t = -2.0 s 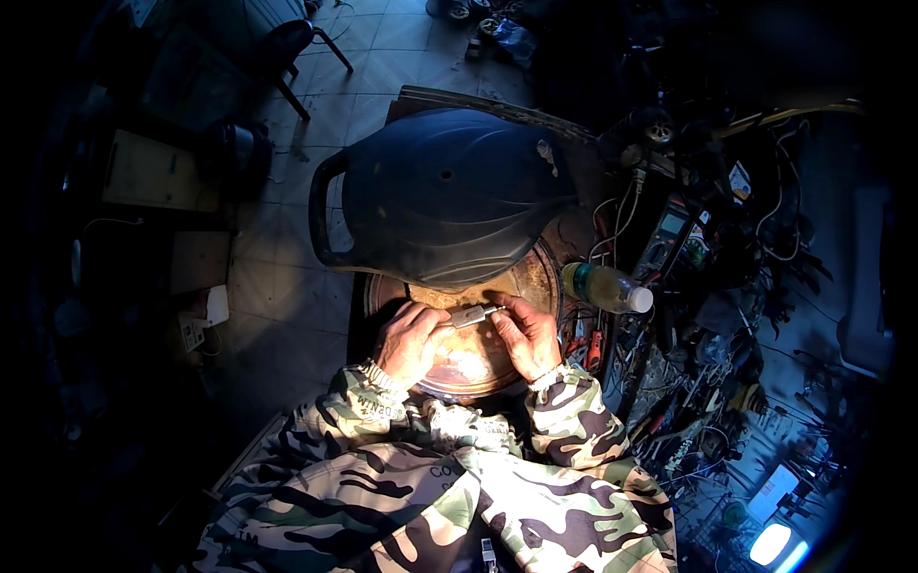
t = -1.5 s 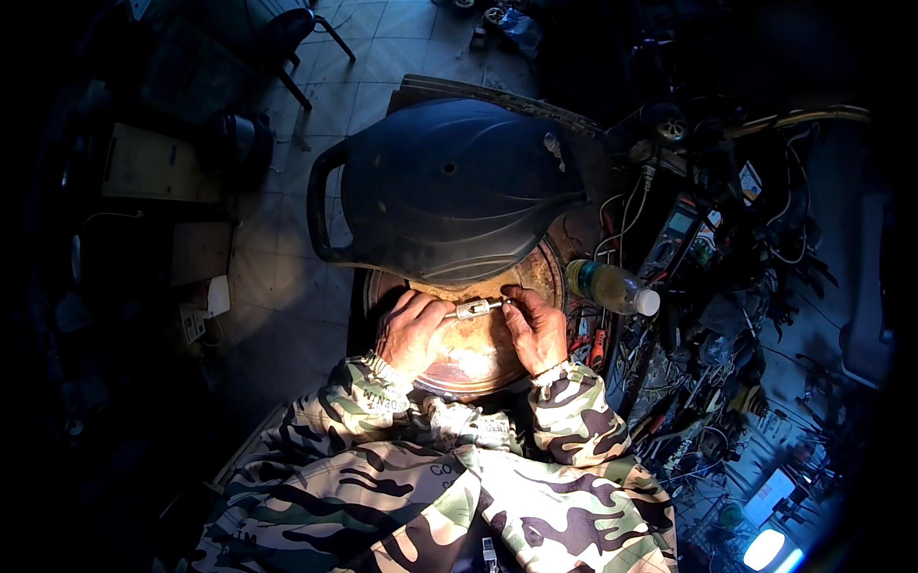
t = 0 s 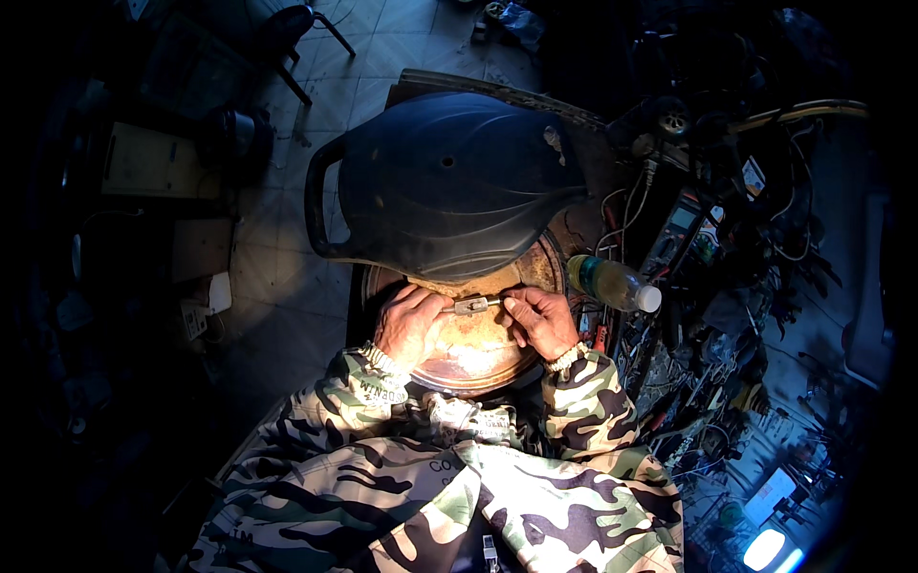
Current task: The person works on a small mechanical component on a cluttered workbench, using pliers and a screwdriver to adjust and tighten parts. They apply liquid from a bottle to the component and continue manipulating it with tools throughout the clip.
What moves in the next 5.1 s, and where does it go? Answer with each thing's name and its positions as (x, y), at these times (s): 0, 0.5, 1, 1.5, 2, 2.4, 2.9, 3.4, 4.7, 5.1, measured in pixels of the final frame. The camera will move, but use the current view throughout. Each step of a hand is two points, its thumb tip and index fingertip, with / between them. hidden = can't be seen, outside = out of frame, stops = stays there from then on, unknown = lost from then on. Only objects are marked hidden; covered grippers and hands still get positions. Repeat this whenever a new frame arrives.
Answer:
long slip-joint pliers with grey and red handles: hidden (591, 375) (577, 364) (595, 386) (535, 341) (538, 335) (537, 337) (533, 335) (541, 331) (534, 338)
left hand: (446, 317)/(444, 304) (443, 310)/(447, 290) (439, 305)/(444, 284) (457, 303)/(460, 278) (456, 303)/(460, 281) (460, 309)/(462, 284) stops
right hand: (509, 301)/(502, 305) (579, 382)/(606, 372) (561, 394)/(587, 383) (569, 412)/(568, 403) (527, 387)/(531, 374) (527, 380)/(533, 376) (526, 382)/(532, 378) (524, 379)/(532, 380) (541, 385)/(543, 393) (525, 389)/(531, 366)

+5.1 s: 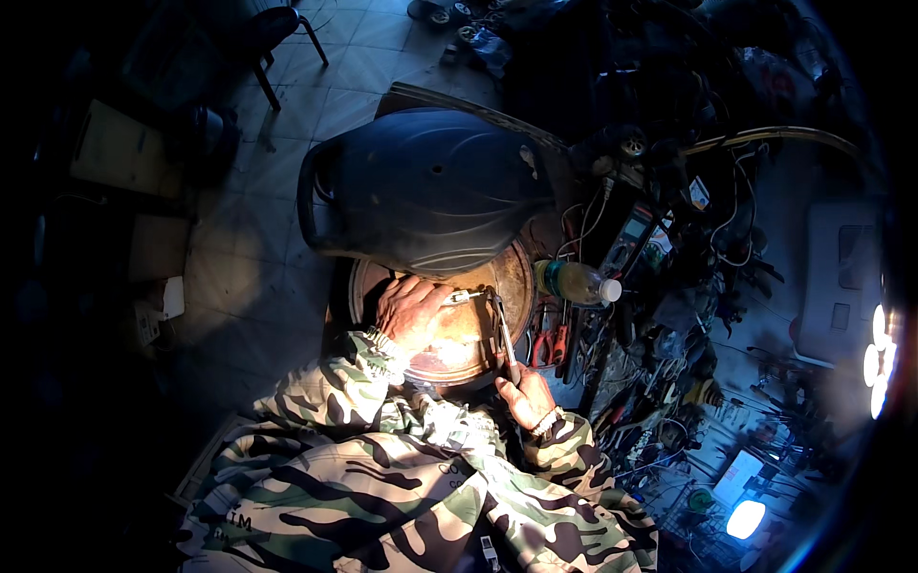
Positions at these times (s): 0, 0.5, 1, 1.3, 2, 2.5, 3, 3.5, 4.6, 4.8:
right hand: (499, 381)/(502, 362) (504, 381)/(504, 358) (504, 382)/(504, 360) (504, 381)/(503, 362) (523, 370)/(526, 377) (497, 381)/(496, 369) (500, 381)/(498, 360) (503, 379)/(502, 366) (510, 374)/(510, 373) (500, 375)/(501, 369)

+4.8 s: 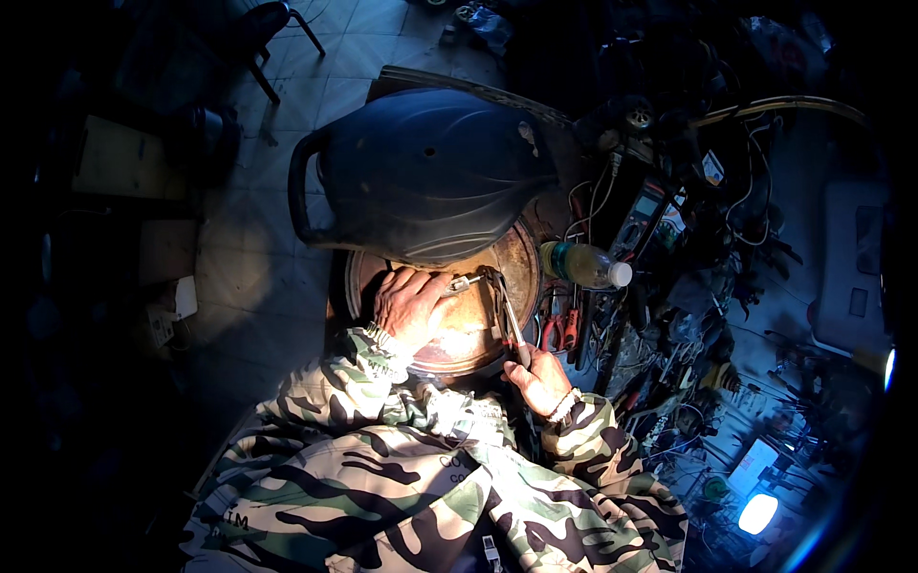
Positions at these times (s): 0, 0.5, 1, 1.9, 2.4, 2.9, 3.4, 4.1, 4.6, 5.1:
right hand: (508, 364)/(509, 357) (513, 365)/(513, 347) (512, 361)/(511, 343) (519, 351)/(534, 374) (514, 359)/(514, 341) (515, 357)/(512, 338) (512, 357)/(519, 373) (517, 361)/(519, 353) (516, 359)/(513, 341) (515, 359)/(512, 341)

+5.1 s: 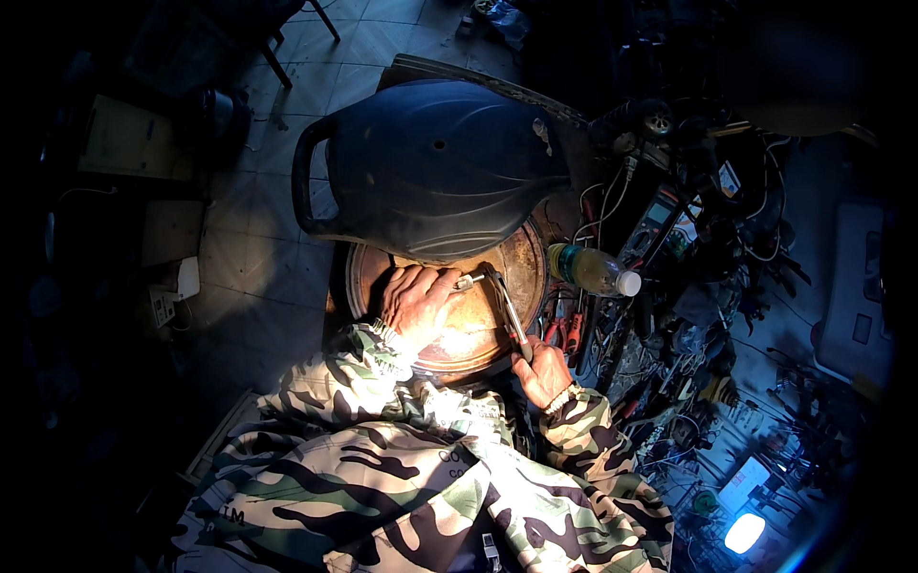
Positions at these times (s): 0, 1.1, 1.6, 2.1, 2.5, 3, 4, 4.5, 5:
right hand: (518, 360)/(516, 342) (519, 382)/(521, 378) (527, 383)/(535, 396) (520, 377)/(520, 354) (519, 376)/(518, 365) (522, 375)/(520, 364) (521, 377)/(525, 368) (528, 383)/(528, 378) (536, 386)/(537, 397)

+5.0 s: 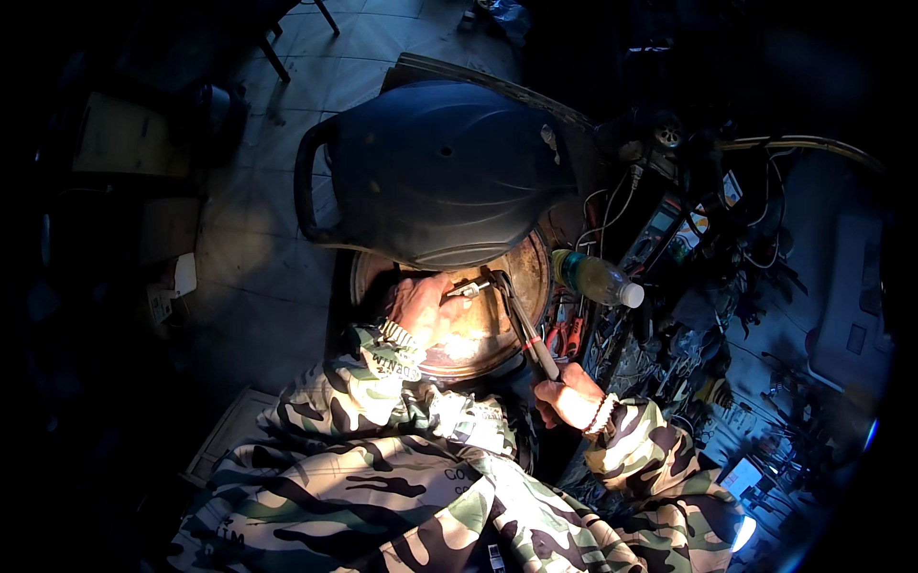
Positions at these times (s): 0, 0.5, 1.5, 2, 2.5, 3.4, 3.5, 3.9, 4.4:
right hand: (537, 390)/(537, 401) (520, 374)/(523, 365) (527, 379)/(536, 385) (522, 380)/(525, 388) (521, 377)/(521, 354) (524, 376)/(521, 346) (522, 375)/(520, 346) (525, 371)/(524, 354) (529, 375)/(528, 359)

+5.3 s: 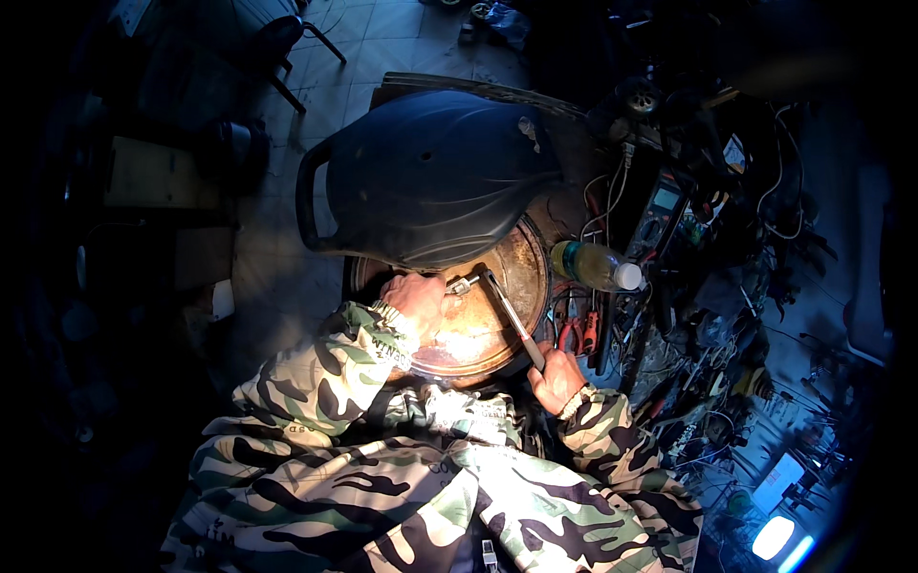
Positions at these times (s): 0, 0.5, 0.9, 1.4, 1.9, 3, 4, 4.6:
left hand: (454, 305)/(432, 293) (459, 300)/(452, 309) (461, 300)/(452, 303) (455, 293)/(448, 304) (456, 296)/(451, 301) (444, 296)/(440, 285) (444, 292)/(431, 275) (450, 297)/(428, 288)

